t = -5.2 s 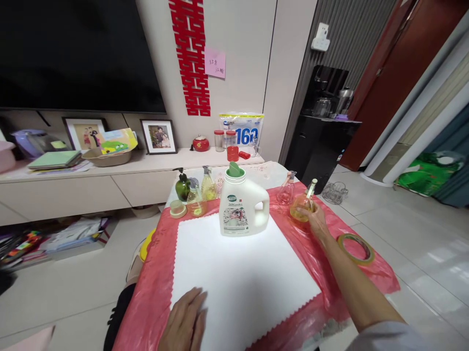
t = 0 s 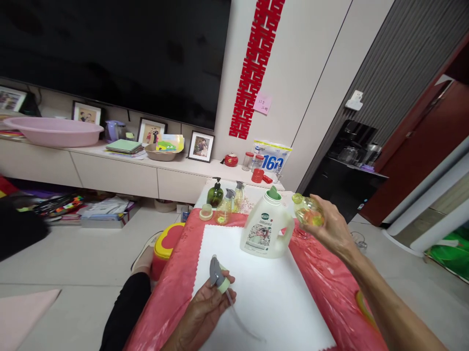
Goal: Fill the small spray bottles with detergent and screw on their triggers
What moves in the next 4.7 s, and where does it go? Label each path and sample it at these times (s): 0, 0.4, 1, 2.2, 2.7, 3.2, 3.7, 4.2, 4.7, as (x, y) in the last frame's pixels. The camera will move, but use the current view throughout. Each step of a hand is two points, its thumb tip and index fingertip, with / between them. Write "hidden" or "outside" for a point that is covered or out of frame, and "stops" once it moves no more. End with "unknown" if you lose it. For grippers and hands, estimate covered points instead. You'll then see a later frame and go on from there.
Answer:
round yellow translucent spray bottle: (309, 212) (301, 199) (296, 195) (297, 193) (298, 192) (297, 191) (296, 190) (295, 189) (293, 185)
right hand: (303, 222)/(309, 197) (303, 208)/(301, 186) (302, 203)/(295, 182) (306, 200)/(295, 179) (308, 199)/(295, 178) (307, 196)/(294, 177) (307, 194)/(293, 177) (307, 191)/(290, 177) (304, 188)/(287, 176)

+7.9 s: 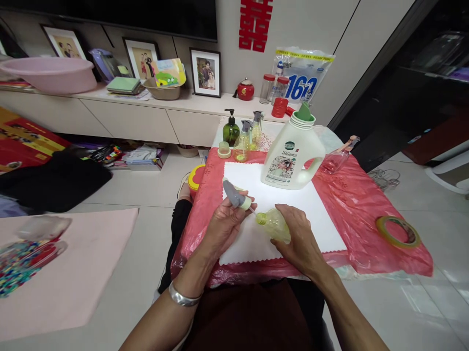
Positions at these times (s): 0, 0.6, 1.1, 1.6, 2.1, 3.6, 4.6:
round yellow translucent spray bottle: (275, 225) (260, 228) (264, 230) (263, 229) (266, 231) stops
grey and pale green spray trigger with tube: (234, 195) (250, 196) (267, 209) (267, 209) (272, 210) (271, 216) (274, 218)
left hand: (248, 208)/(245, 194) (257, 213)/(259, 201) (269, 221)/(274, 211) (268, 223)/(272, 214) (265, 224)/(265, 215) (260, 219)/(264, 212) (264, 218)/(264, 213)
right hand: (278, 236)/(275, 207) (253, 241)/(260, 206) (259, 243)/(263, 210) (266, 238)/(268, 208) (271, 222)/(265, 209) (267, 224)/(265, 208) (266, 224)/(267, 212)

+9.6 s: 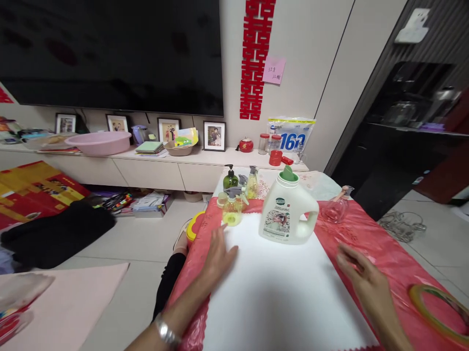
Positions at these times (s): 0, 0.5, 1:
left hand: (232, 246)/(228, 227) (246, 291)/(247, 270) (246, 292)/(250, 272)
right hand: (335, 256)/(337, 246) (342, 197)/(350, 196) (341, 193)/(343, 195)

